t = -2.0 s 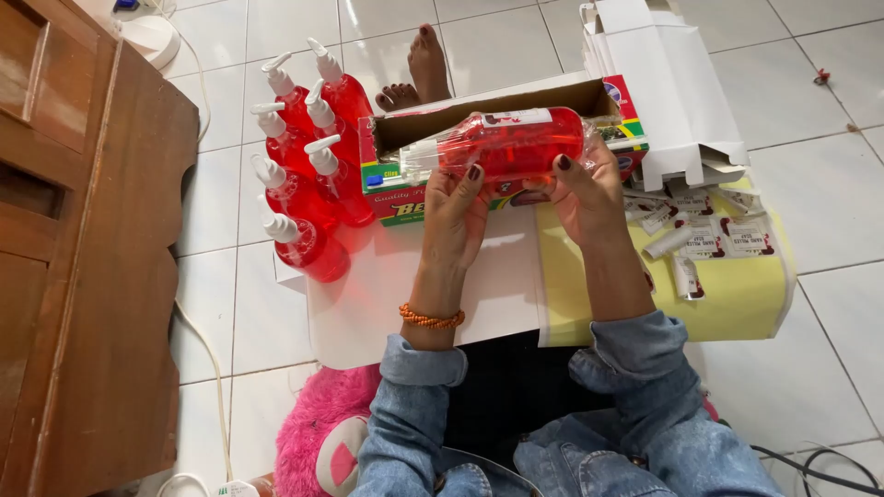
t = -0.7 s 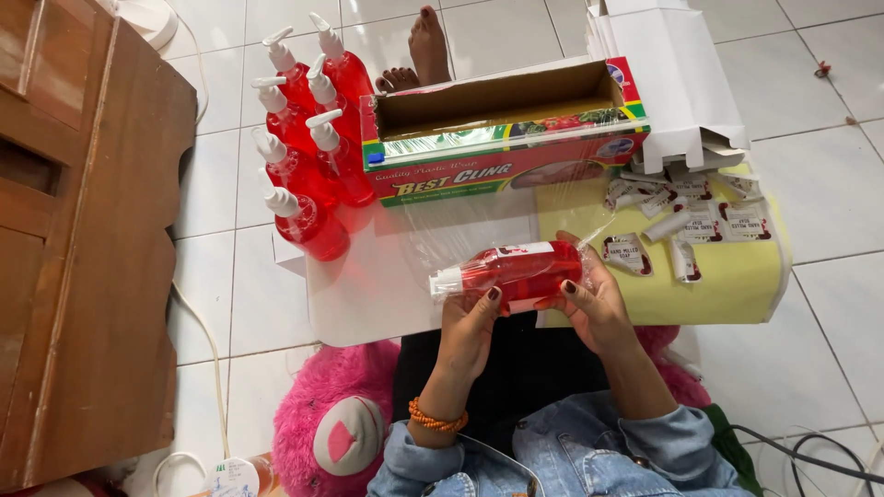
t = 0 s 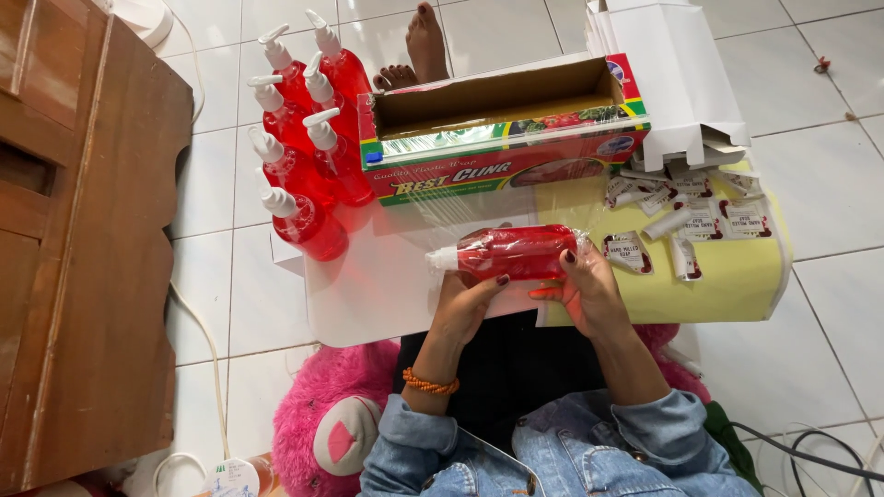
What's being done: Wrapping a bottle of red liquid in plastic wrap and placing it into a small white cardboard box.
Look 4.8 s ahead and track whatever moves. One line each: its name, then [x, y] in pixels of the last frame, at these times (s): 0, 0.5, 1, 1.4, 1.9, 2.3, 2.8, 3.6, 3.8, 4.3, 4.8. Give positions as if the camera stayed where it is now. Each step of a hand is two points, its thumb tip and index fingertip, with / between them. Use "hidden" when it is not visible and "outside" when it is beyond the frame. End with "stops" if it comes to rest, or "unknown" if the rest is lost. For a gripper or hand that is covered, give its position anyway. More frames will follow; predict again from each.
pump bottle of red liquid: [508, 254] [506, 235] [507, 218] [496, 216] [512, 211] [508, 214] [505, 215] [508, 213] [507, 213] [504, 217] [510, 229]
sheet of clear plastic wrap: [497, 214] [500, 203] [505, 190] [473, 195] [520, 193] [455, 215] [492, 193] [504, 189] [505, 189] [510, 193] [503, 201]
blue slide cutter: [373, 156] [373, 156] [373, 156] [373, 156] [371, 159] [410, 151] [514, 136] [641, 109] [641, 110] [641, 121] [641, 121]
left hand: [508, 277]/[497, 243] [499, 241]/[487, 209] [503, 231]/[492, 206] [503, 230]/[492, 212] [506, 233]/[492, 219] [508, 232]/[492, 218] [503, 224]/[490, 208] [505, 230]/[496, 206] [506, 231]/[498, 207] [497, 233]/[487, 213] [501, 247]/[493, 224]
right hand: [568, 250]/[556, 237] [568, 240]/[575, 199] [571, 214]/[601, 180] [501, 175]/[501, 158] [417, 169]/[370, 155] [468, 164]/[414, 152] [574, 158]/[523, 134] [710, 141]/[649, 110] [695, 140]/[650, 108] [600, 152]/[594, 151] [567, 161]/[564, 170]

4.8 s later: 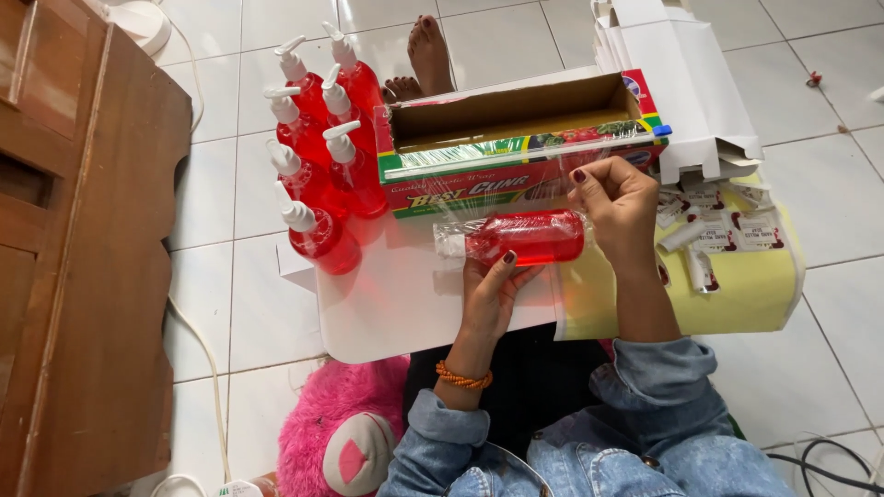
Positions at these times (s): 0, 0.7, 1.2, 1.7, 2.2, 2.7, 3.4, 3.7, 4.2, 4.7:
pump bottle of red liquid: [517, 239] [499, 279] [477, 303] [467, 300] [479, 298] [475, 285] stops
sheet of clear plastic wrap: [511, 210] [507, 261] [488, 272] [474, 280] [489, 282] [459, 256] [454, 260] [473, 264] [469, 265] [466, 264]
left hand: [507, 257]/[498, 233] [473, 297]/[486, 239] [499, 339]/[465, 268] [488, 327]/[472, 264] [508, 326]/[482, 267] [508, 322]/[428, 250] [460, 282]/[463, 281] [460, 284]/[460, 280] [454, 276]/[447, 271] [442, 285]/[443, 265]
right hand: [578, 171]/[575, 180] [592, 264]/[591, 264] [584, 278]/[582, 276] [567, 278]/[568, 266] [535, 255]/[531, 247] [506, 276]/[500, 265] [500, 269]/[497, 274] [511, 271]/[507, 274] [505, 265]/[493, 267] [501, 253]/[488, 260]

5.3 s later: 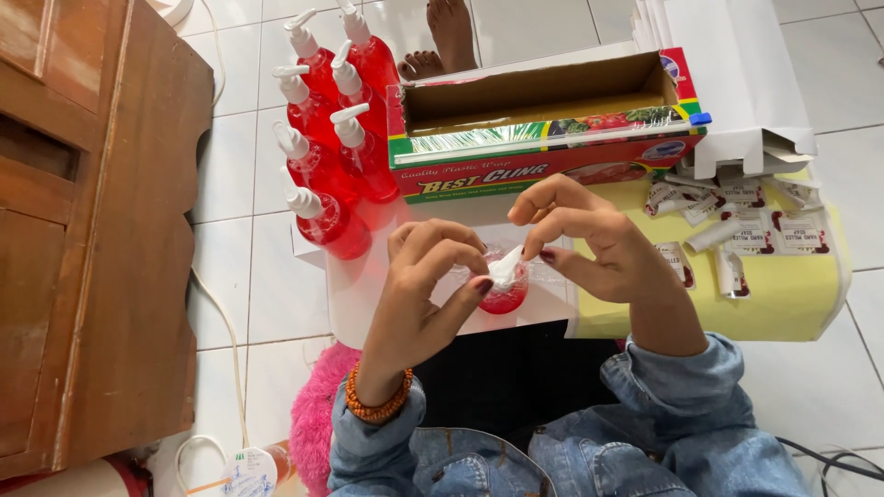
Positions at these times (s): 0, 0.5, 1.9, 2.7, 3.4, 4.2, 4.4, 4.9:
sheet of clear plastic wrap: [507, 265] [508, 271] [502, 269] [490, 256] [455, 266] [486, 227] [492, 226] [509, 221]
left hand: [491, 279]/[487, 275] [510, 332]/[514, 321] [483, 264]/[490, 272] [456, 247]/[464, 238] [410, 263]/[410, 264] [477, 165]/[481, 163] [490, 169]/[492, 168] [505, 198]/[523, 177]
right hand: [538, 250]/[527, 260] [538, 275]/[545, 269] [514, 238]/[502, 252] [516, 217]/[499, 228] [498, 292]/[484, 267] [498, 283]/[491, 264] [531, 263]/[509, 230] [508, 225]/[500, 226]

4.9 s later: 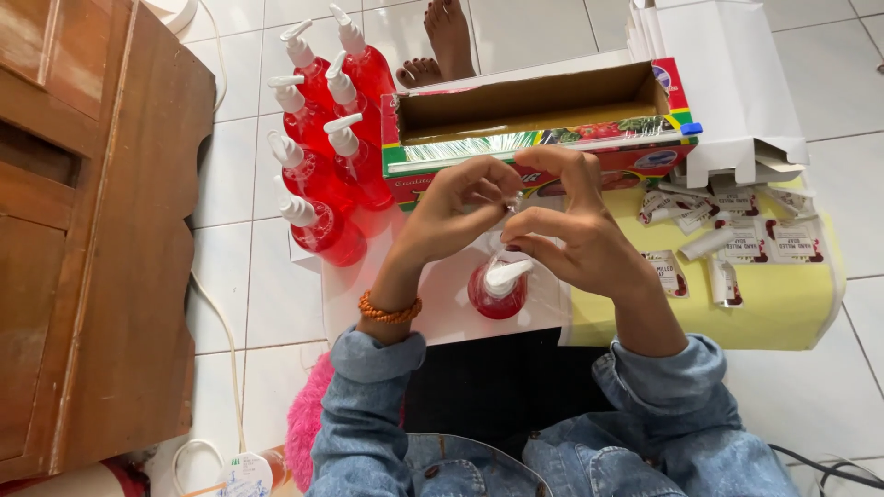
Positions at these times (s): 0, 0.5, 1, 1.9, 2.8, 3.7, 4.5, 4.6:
pump bottle of red liquid: [497, 287] [513, 297] [515, 297] [513, 296] [499, 304] [474, 293] [497, 283] [492, 287]
sheet of clear plastic wrap: [506, 231] [505, 232] [527, 240] [543, 273] [518, 287] [484, 280] [509, 273] [506, 276]
left hand: [502, 208]/[520, 186] [524, 275]/[524, 281] [529, 270]/[519, 289] [533, 275]/[532, 267] [497, 282]/[489, 282] [385, 294]/[384, 282] [487, 296]/[475, 267] [488, 294]/[482, 276]
right hand: [504, 234]/[497, 236] [515, 241]/[519, 244] [536, 252]/[545, 256] [577, 260]/[568, 254] [545, 288]/[535, 277] [498, 328]/[530, 225] [511, 306]/[520, 241] [522, 286]/[515, 258]

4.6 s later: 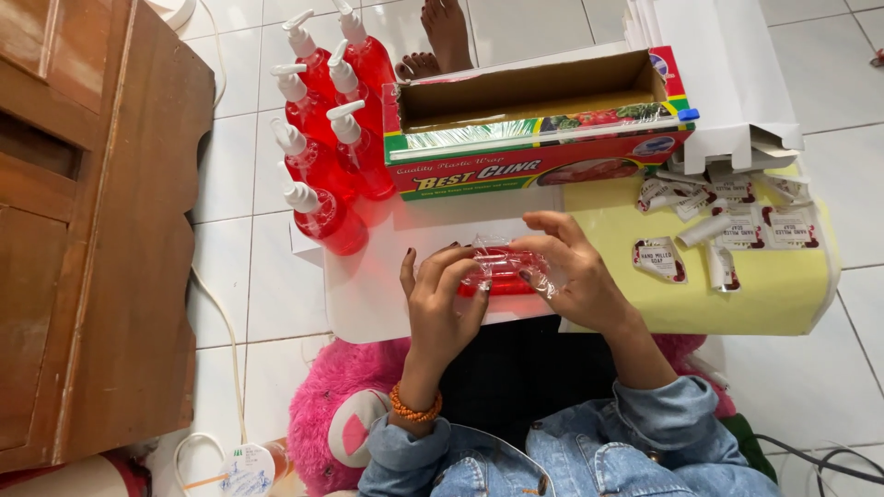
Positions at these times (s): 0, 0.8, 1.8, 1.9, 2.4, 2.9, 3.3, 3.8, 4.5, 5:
pump bottle of red liquid: [490, 272] [500, 281] [486, 277] [495, 276] [504, 273] [509, 278] [509, 278] [512, 277] [526, 253] [526, 253]
sheet of clear plastic wrap: [504, 262] [520, 251] [493, 257] [502, 256] [521, 256] [531, 260] [530, 264] [526, 268] [523, 248] [534, 250]
left hand: [487, 281]/[481, 262] [471, 264]/[470, 271] [419, 254]/[426, 251] [451, 243]/[442, 237] [510, 252]/[453, 214] [501, 242]/[504, 231] [484, 240]/[493, 227] [492, 246]/[503, 238] [483, 221]/[491, 218] [491, 214]/[496, 213]
right hand: [520, 271]/[513, 244] [585, 219]/[575, 221] [549, 256]/[540, 260] [570, 253]/[561, 254] [587, 245]/[578, 252] [578, 253]/[574, 254] [592, 238]/[587, 238] [515, 307]/[554, 209] [545, 303]/[554, 283] [556, 250]/[552, 251]

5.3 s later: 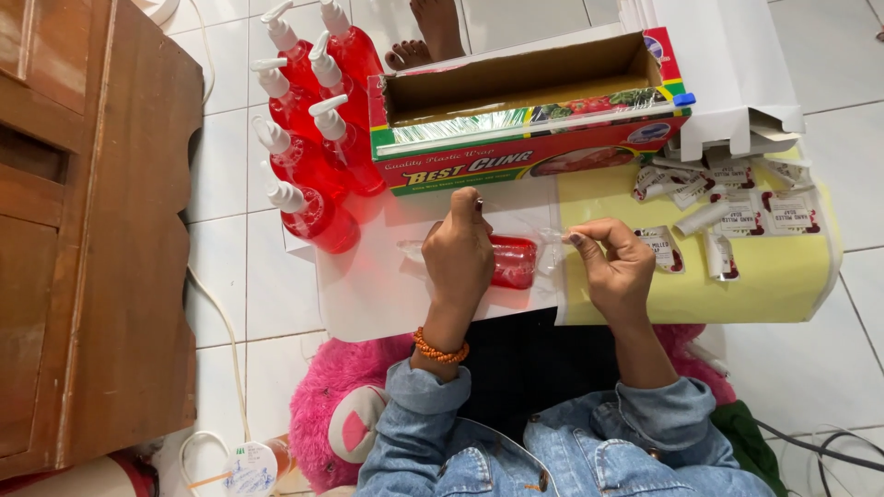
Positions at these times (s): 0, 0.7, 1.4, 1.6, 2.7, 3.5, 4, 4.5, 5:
left hand: [476, 205]/[480, 200] [479, 205]/[483, 204] [469, 199]/[474, 195] [470, 195]/[474, 188] [453, 183]/[458, 179] [469, 195]/[469, 183] [469, 199]/[470, 185] [470, 196]/[468, 184] [473, 193]/[473, 187]
right hand: [573, 235]/[573, 233] [580, 257]/[572, 259] [587, 269]/[581, 272] [570, 294]/[564, 294] [571, 260]/[574, 262] [511, 303]/[508, 304] [563, 216]/[559, 215] [518, 283]/[516, 283] [473, 317]/[471, 317]

